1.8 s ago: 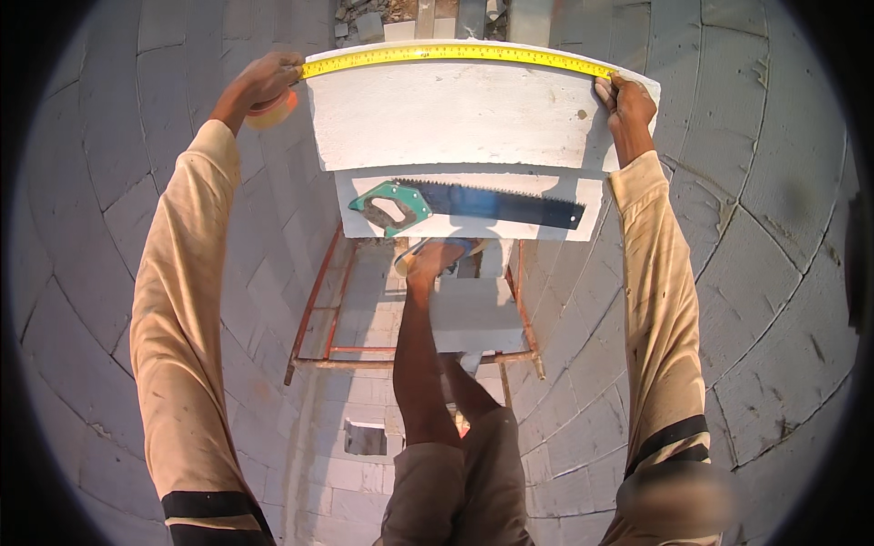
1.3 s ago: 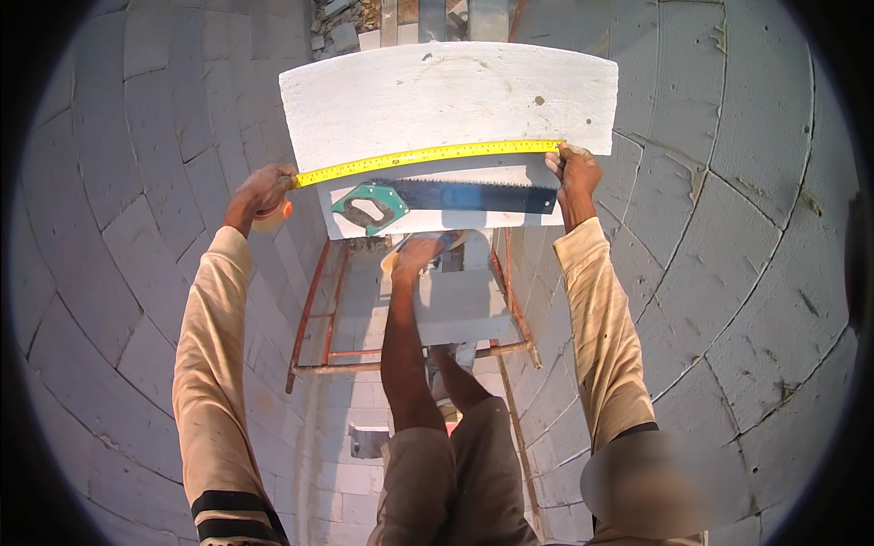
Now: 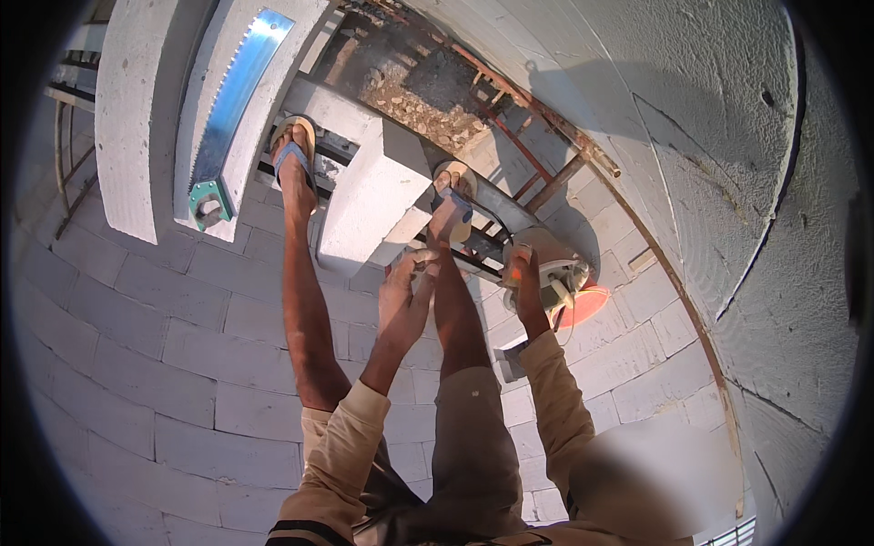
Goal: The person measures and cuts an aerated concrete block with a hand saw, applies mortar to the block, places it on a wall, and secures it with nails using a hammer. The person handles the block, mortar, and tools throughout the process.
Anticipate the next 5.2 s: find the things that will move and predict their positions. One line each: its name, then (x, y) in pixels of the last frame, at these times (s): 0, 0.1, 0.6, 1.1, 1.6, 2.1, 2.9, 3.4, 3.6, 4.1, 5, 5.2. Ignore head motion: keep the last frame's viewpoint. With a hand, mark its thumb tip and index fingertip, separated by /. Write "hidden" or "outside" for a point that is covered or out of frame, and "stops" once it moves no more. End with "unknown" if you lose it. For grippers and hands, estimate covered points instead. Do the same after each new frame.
orange tape measure with yellow blade: (518, 263) (505, 265) (475, 248) (495, 232) (495, 230) (501, 231) hidden hidden hidden hidden hidden hidden
hand saw with green handle: (229, 112) (229, 112) (229, 112) (229, 112) (229, 112) (229, 112) (229, 112) (229, 112) (229, 112) (229, 112) (260, 113) (259, 110)
small white concrete block offcut: (407, 229) (407, 229) (394, 233) (385, 224) (379, 220) (382, 219) (408, 211) (483, 178) (496, 138) hidden hidden hidden
left hand: (434, 267)/(431, 260) (418, 272)/(415, 268) (360, 257)/(365, 255) (359, 245)/(363, 238) (351, 243)/(358, 234) (370, 248)/(372, 238) (412, 248)/(404, 243) (493, 232)/(440, 180) (509, 177)/(477, 117) (469, 228)/(450, 195) (131, 176)/(129, 168) (132, 190)/(127, 187)
right hand: (516, 255)/(515, 246) (507, 254)/(508, 247) (463, 242)/(485, 246) (483, 226)/(507, 231) (479, 227)/(508, 228) (489, 227)/(508, 227) (569, 305)/(580, 296) (564, 323)/(575, 313) (560, 340)/(569, 331) (594, 337)/(604, 328) (236, 201)/(257, 191) (231, 203)/(249, 196)

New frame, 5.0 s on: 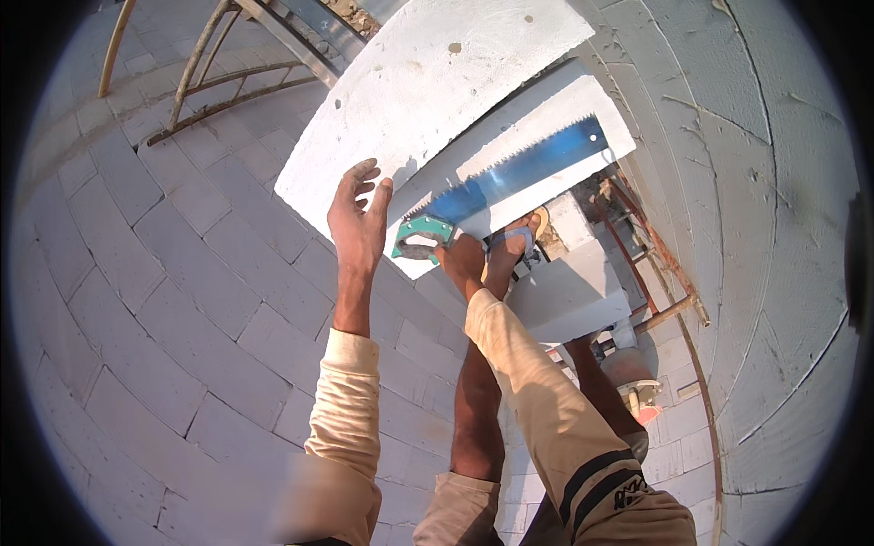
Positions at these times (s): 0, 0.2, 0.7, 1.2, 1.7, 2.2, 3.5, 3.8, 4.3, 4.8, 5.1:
hand saw with green handle: (498, 184) (501, 181) (549, 220) (626, 240) (655, 270) (652, 305) (700, 231) (707, 246) (707, 245) (717, 250) (722, 234)
long white aerated concrete block: (423, 93) (423, 93) (438, 104) (458, 100) (493, 147) (471, 137) (517, 133) (524, 135) (563, 145) (558, 142) (554, 139)
left hand: (386, 183)/(372, 167) (363, 191)/(342, 178) (413, 51)/(368, 36) (449, 65)/(397, 39) (533, 144)/(506, 79) (317, 142)/(294, 163) (361, 140)/(336, 155) (366, 148)/(328, 157) (622, 77)/(591, 63) (622, 86)/(586, 63) (628, 88)/(591, 69)
right hand: (435, 248)/(453, 248) (429, 248)/(445, 249) (497, 328)/(513, 331) (599, 380)/(611, 383) (628, 412)/(644, 411) (580, 450)/(602, 449) (678, 341)/(697, 333) (674, 348)/(705, 329) (654, 365)/(683, 337) (673, 386)/(665, 346) (699, 372)/(678, 334)

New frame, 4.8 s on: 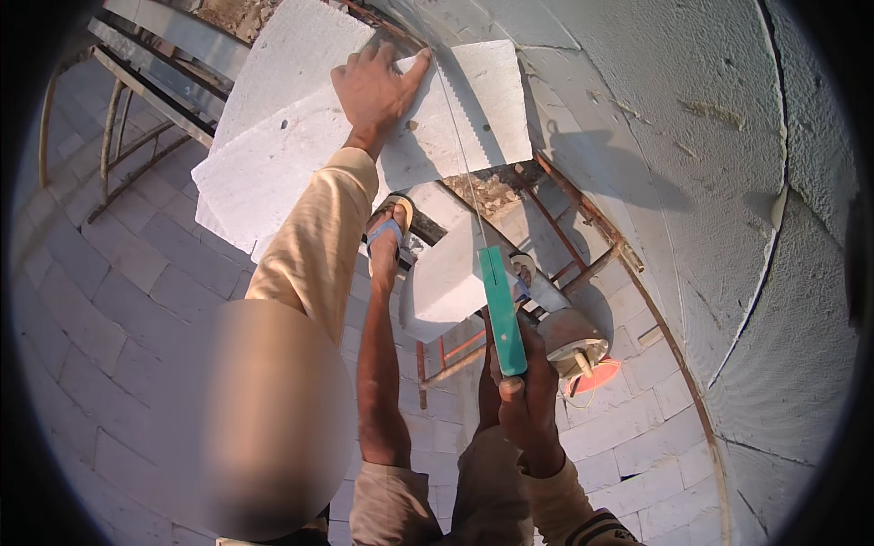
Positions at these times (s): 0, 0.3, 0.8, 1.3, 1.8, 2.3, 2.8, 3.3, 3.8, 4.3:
hand saw with green handle: (477, 212) (474, 197) (490, 225) (486, 221) (482, 200) (476, 197) (463, 151) (462, 146) (457, 132) (456, 122)
right hand: (501, 369)/(511, 321) (512, 356)/(515, 307) (530, 413)/(537, 360) (521, 385)/(529, 341) (539, 371)/(530, 321) (508, 346)/(516, 303) (482, 261)/(484, 241) (493, 274)/(488, 264) (490, 248)/(486, 223) (485, 219)/(477, 209)

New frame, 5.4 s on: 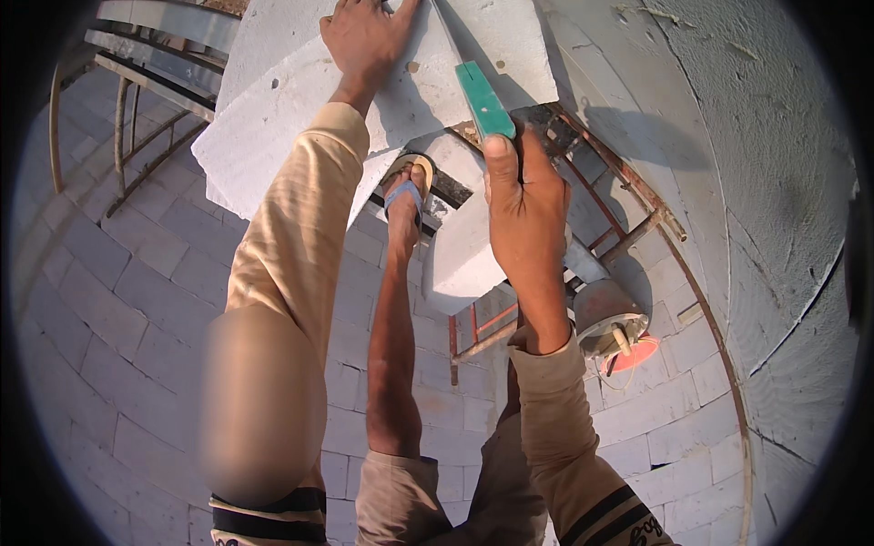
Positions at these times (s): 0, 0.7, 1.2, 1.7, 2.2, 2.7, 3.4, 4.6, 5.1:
hand saw with green handle: (460, 57) (504, 193) (502, 181) (498, 170) (502, 178) (499, 171) (482, 116) (469, 78) (469, 77)
right hand: (497, 180)/(502, 173) (551, 359)/(540, 298) (540, 360)/(547, 297) (545, 342)/(543, 287) (538, 326)/(542, 282) (541, 337)/(542, 279) (530, 243)/(525, 216) (496, 188)/(504, 174) (483, 186)/(498, 181)

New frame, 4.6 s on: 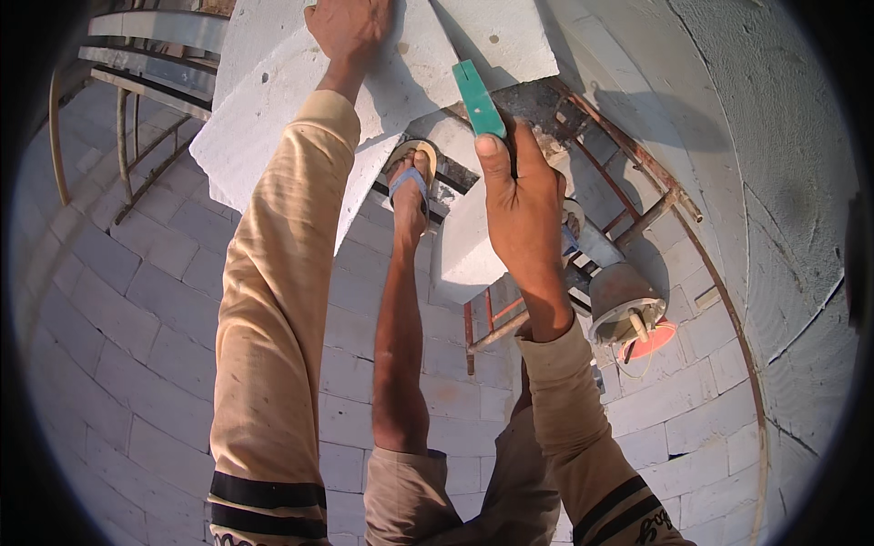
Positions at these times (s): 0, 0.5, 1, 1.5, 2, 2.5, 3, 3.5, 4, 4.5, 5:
hand saw with green handle: (457, 57) (458, 57) (460, 63) (460, 59) (454, 43) (455, 47) (463, 62) (468, 73) (474, 90) (470, 82) (467, 76)
right hand: (493, 171)/(504, 157) (481, 171)/(499, 165) (481, 172)/(497, 160) (487, 171)/(496, 155) (468, 143)/(488, 132) (483, 163)/(496, 149) (493, 171)/(495, 158) (503, 192)/(508, 176) (500, 209)/(515, 179) (503, 202)/(510, 177) (509, 178)/(510, 164)

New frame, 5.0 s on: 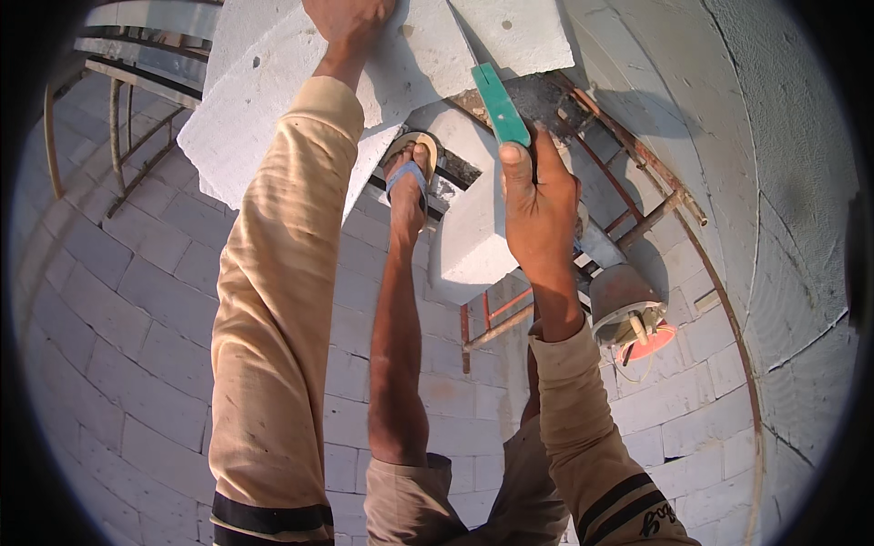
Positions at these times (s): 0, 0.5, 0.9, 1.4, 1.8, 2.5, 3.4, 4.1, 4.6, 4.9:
hand saw with green handle: (478, 61) (481, 68) (519, 186) (526, 207) (522, 207) (531, 198) (524, 198) (498, 117) (513, 108) (523, 110)
long white aerated concrete block: (374, 57) (376, 56) (377, 58) (376, 62) (369, 64) (365, 61) (360, 55) (349, 60) (368, 79) (369, 84)
left hand: outside outside outside outside outside outside outside (239, 43)/(222, 44) (210, 137)/(202, 143) (222, 152)/(212, 157)
right hand: (522, 176)/(521, 161) (523, 200)/(521, 178) (555, 344)/(549, 291) (551, 344)/(559, 287) (546, 355)/(549, 293) (554, 337)/(564, 258) (535, 327)/(561, 262) (498, 219)/(532, 175) (521, 215)/(541, 184) (537, 235)/(555, 206)

